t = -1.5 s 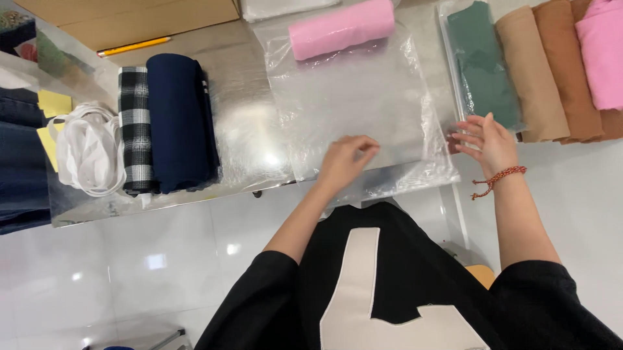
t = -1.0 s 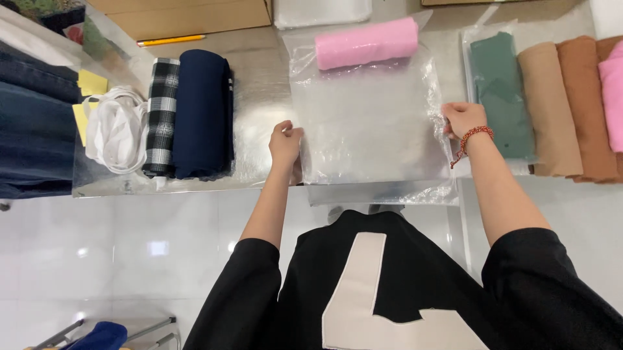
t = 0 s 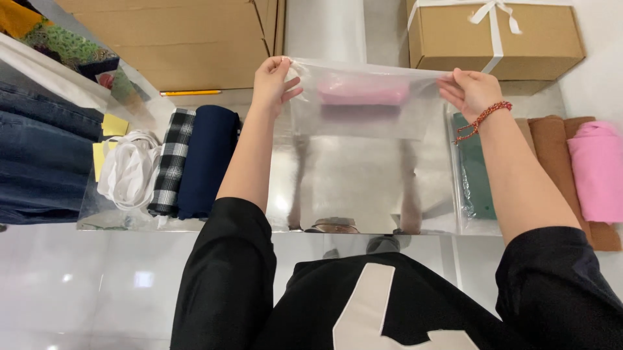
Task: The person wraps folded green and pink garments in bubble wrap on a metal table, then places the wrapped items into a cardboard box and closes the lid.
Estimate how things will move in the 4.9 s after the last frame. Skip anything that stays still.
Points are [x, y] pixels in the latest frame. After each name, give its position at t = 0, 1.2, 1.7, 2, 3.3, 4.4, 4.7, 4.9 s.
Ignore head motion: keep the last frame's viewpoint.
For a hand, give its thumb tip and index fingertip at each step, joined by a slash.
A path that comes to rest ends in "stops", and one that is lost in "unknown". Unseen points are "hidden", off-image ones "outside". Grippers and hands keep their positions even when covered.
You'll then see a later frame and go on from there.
pink rolled garment in clear plastic bag: [363, 92] [363, 162] [354, 164] [362, 161] [368, 169] stops
left hand: [288, 59]/[290, 63] [289, 204]/[287, 206] [341, 174]/[328, 148] [327, 171]/[317, 152] [364, 209]/[372, 190] [296, 184]/[287, 174] [292, 183]/[291, 180] [296, 179]/[294, 180]
right hand: [454, 68]/[447, 76] [426, 227]/[427, 226] [376, 168]/[377, 149] [349, 170]/[347, 149] [379, 208]/[377, 201] [424, 197]/[432, 192] [417, 199]/[429, 193] [417, 190]/[418, 192]

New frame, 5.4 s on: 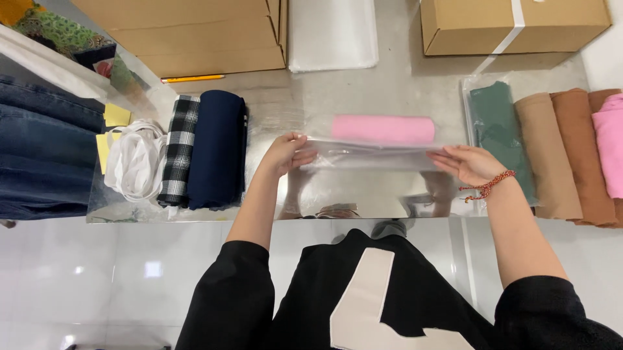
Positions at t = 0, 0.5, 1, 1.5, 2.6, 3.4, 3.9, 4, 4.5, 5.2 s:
pink rolled garment in clear plastic bag: [382, 132] [381, 152] [382, 159] [380, 168] [376, 166] [380, 168] [378, 173] [379, 174] [451, 134] [464, 139]
left hand: [306, 135]/[307, 139] [307, 168]/[306, 174] [304, 169]/[305, 173] [298, 171]/[294, 173] [338, 168]/[334, 143] [297, 164]/[290, 151] [303, 162]/[301, 153] [303, 162]/[300, 154] [302, 161]/[299, 153] [231, 50]/[226, 20]
right hand: [445, 147]/[435, 149] [445, 173]/[443, 176] [450, 179]/[447, 181] [446, 193]/[449, 194] [382, 163]/[386, 152] [381, 167]/[402, 148] [389, 192]/[406, 164] [391, 202]/[398, 161] [451, 160]/[479, 145] outside

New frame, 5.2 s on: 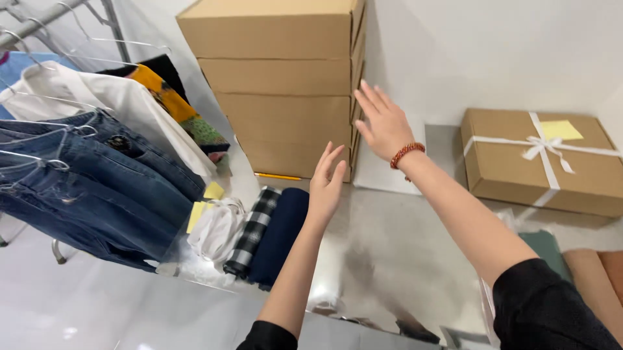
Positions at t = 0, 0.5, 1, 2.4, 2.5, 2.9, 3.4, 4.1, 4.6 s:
plain cardboard box with hinged lid: [273, 24] outside [296, 49] [396, 231] [395, 232] [397, 245] [417, 280] [420, 301] [425, 266]
left hand: [343, 163]/[343, 146] [299, 140]/[301, 125] [300, 149]/[259, 119] [317, 253]/[312, 254] [317, 256]/[311, 257] [319, 275]/[314, 278] [338, 324]/[323, 336] [351, 342]/[346, 320] [405, 185]/[380, 159]
right hand: [356, 119]/[355, 92] [349, 45]/[328, 14] [386, 72]/[387, 18] [453, 303]/[467, 278] [466, 293]/[474, 274] [481, 271]/[480, 257] [506, 311]/[505, 293] [520, 306]/[514, 290] [489, 288]/[487, 267]

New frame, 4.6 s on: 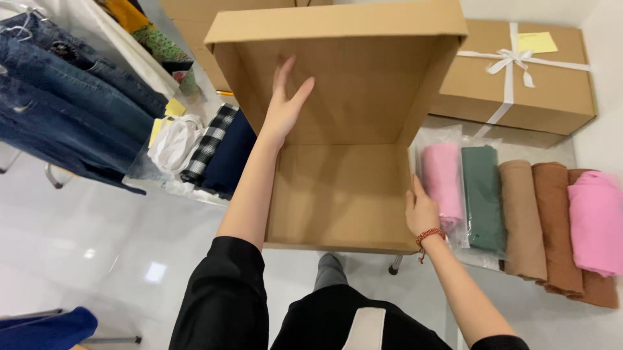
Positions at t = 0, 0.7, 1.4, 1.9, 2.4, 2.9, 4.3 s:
pink rolled garment in clear plastic bag: [443, 182] [440, 179] [425, 179] [456, 158] [344, 141] [327, 161] [330, 156]
green rolled garment in clear plastic bag: [483, 198] [483, 198] [483, 198] [483, 198] [483, 198] [483, 198] [445, 190]
plain cardboard box with hinged lid: [341, 165] [335, 172] [333, 181] [333, 176] [337, 179] [333, 175] [332, 175]
left hand: [311, 80]/[295, 55] [340, 197]/[334, 180] [334, 204]/[327, 181] [294, 189]/[291, 179] [256, 207]/[249, 186] stops
right hand: [410, 192]/[414, 175] [438, 175]/[460, 170] [414, 179]/[453, 168] [440, 164]/[466, 164] [358, 166]/[365, 133] [339, 160]/[330, 147] [450, 202]/[464, 203]

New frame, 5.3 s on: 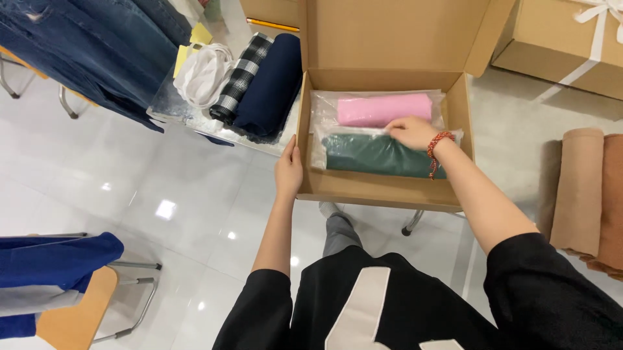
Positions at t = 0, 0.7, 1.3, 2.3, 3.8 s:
plain cardboard box with hinged lid: [384, 131] [387, 127] [389, 119] [396, 150] [455, 114]
left hand: [295, 149]/[294, 137] [297, 146]/[297, 134] [297, 141]/[297, 129] [300, 169]/[296, 159] [278, 133]/[303, 102]
right hand: [389, 130]/[383, 134] outside [510, 73]/[530, 39] [496, 231]/[485, 189] outside/[592, 100]

